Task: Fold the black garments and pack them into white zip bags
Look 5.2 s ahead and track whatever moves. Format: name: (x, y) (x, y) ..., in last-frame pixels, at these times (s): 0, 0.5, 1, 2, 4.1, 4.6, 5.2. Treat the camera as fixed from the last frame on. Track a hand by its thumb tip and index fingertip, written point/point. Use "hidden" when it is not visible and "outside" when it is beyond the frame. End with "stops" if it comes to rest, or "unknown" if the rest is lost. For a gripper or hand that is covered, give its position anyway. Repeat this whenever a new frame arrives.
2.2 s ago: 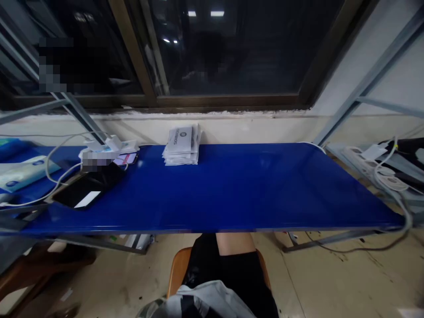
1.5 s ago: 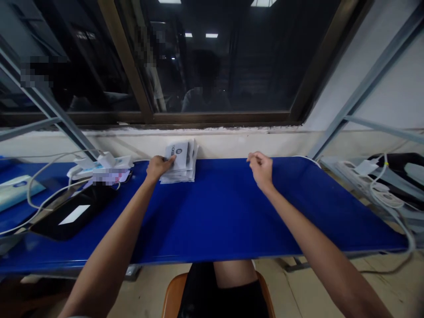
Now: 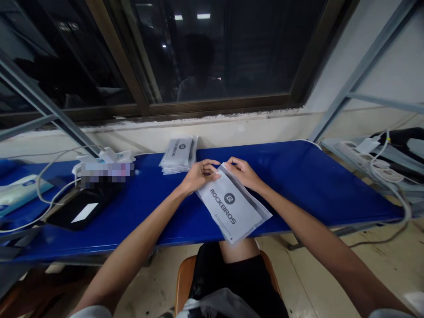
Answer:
white Rockbros zip bag: (232, 203) (207, 186) (207, 197) (181, 204) (171, 206) stops
white Rockbros zip bag: (180, 150) (180, 150) (180, 150) (180, 150) (176, 151) (208, 150) (224, 204)
black garment: hidden hidden hidden (288, 149) (264, 192) (268, 188) (268, 188)
left hand: (222, 176)/(219, 166) (194, 153)/(194, 155) (201, 157)/(201, 160) (185, 208)/(187, 188) (173, 150)/(168, 157) (199, 156)/(192, 148) (213, 166)/(212, 171)
right hand: (224, 165)/(227, 171) (220, 173)/(225, 179) (216, 178)/(212, 175) (298, 138)/(296, 138) (260, 181)/(249, 166) (226, 146)/(223, 140) (216, 165)/(220, 175)

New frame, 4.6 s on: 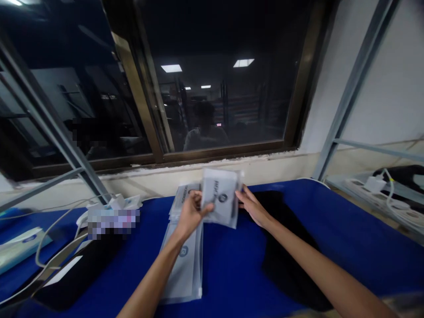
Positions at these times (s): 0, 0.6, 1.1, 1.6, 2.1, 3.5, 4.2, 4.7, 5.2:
white Rockbros zip bag: (221, 198) (248, 267) (236, 267) (225, 243) (239, 269) hidden (189, 262) (181, 272) (181, 272)
white Rockbros zip bag: (184, 199) (184, 199) (184, 199) (184, 199) (184, 199) (184, 199) (184, 199) (189, 198) (208, 209)
left hand: (212, 203)/(204, 195) (227, 215)/(225, 219) (217, 208)/(216, 212) (202, 196)/(204, 199) (218, 208)/(219, 212) unknown
right hand: (238, 192)/(233, 184) (230, 213)/(234, 224) (231, 217)/(242, 228) (234, 218)/(225, 212) (230, 234)/(223, 224) (308, 220)/(301, 221) (267, 249)/(260, 230) (276, 281)/(258, 226) (242, 209)/(238, 204)

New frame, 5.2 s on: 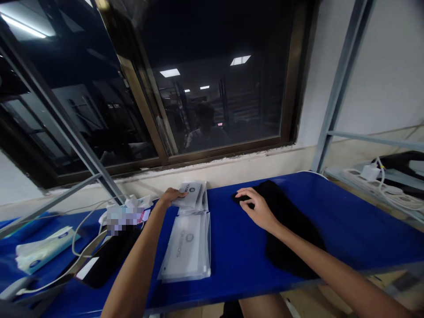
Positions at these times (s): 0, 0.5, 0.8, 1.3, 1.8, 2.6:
white Rockbros zip bag: (211, 203) (236, 214) (235, 246) (245, 249) (224, 230) (220, 220)
right hand: (240, 201)/(237, 197) (237, 192)/(233, 188) (226, 215)/(224, 216) (225, 206)/(230, 212) (233, 200)/(239, 206) (246, 205)/(259, 212)

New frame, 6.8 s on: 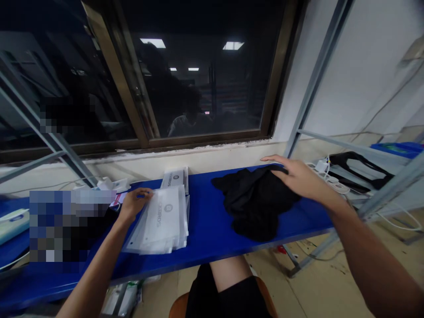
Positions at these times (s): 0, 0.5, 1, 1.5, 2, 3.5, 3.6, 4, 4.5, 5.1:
white Rockbros zip bag: (163, 217) (164, 222) (166, 227) (173, 201) (170, 207) (175, 220) stops
white Rockbros zip bag: (176, 178) (176, 178) (176, 178) (176, 178) (176, 178) (176, 178) (178, 183) (181, 177) (207, 209) (179, 178)
black garment: (257, 198) (251, 198) stops
right hand: (272, 171)/(262, 161) (255, 158)/(251, 159) (189, 209)/(197, 195) (190, 190)/(191, 181) (185, 200)/(183, 186) (208, 178)/(203, 179) (214, 175)/(210, 176) (213, 175)/(211, 172) (205, 184)/(206, 194) (212, 183)/(215, 192)

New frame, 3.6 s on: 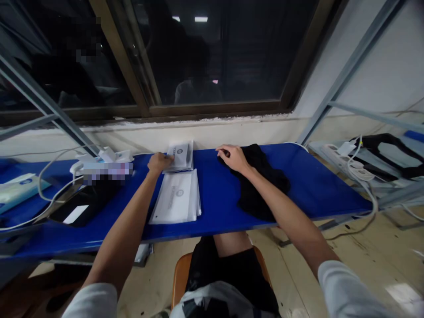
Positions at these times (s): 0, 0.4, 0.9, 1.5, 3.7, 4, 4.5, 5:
white Rockbros zip bag: (180, 155) (182, 147) (217, 189) (179, 149) (155, 204) (150, 189) (162, 188) (167, 191)
left hand: (174, 156)/(168, 159) (168, 144)/(161, 138) (198, 158)/(202, 162) (162, 139)/(158, 142) (182, 187)/(197, 170) (178, 172)/(187, 158) (157, 177)/(151, 169) (163, 182)/(162, 175)
right hand: (220, 151)/(216, 152) (220, 151)/(217, 147) (211, 160)/(211, 171) (219, 158)/(222, 169) (253, 123)/(256, 116) (185, 208)/(190, 170) (188, 200)/(182, 184) (195, 199)/(184, 187)

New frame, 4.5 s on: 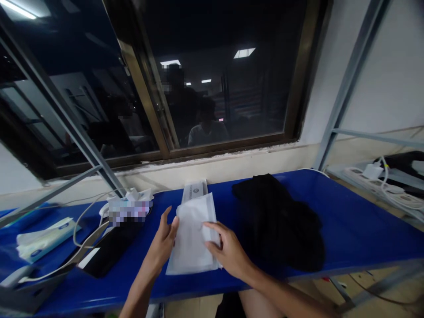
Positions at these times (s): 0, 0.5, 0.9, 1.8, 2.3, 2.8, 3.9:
white Rockbros zip bag: (195, 190) (195, 190) (195, 190) (194, 192) (186, 192) (235, 198) (216, 204)
left hand: (179, 216)/(172, 207) (184, 221)/(182, 212) (184, 222)/(184, 216) (186, 192)/(182, 194) (176, 183)/(173, 183) (217, 191)/(214, 178) (200, 180)/(199, 185)
right hand: (210, 241)/(202, 223) (216, 239)/(204, 226) (185, 282)/(181, 251) (239, 192)/(232, 196) (242, 190)/(236, 194) (239, 182)/(234, 177) (240, 194)/(248, 204)

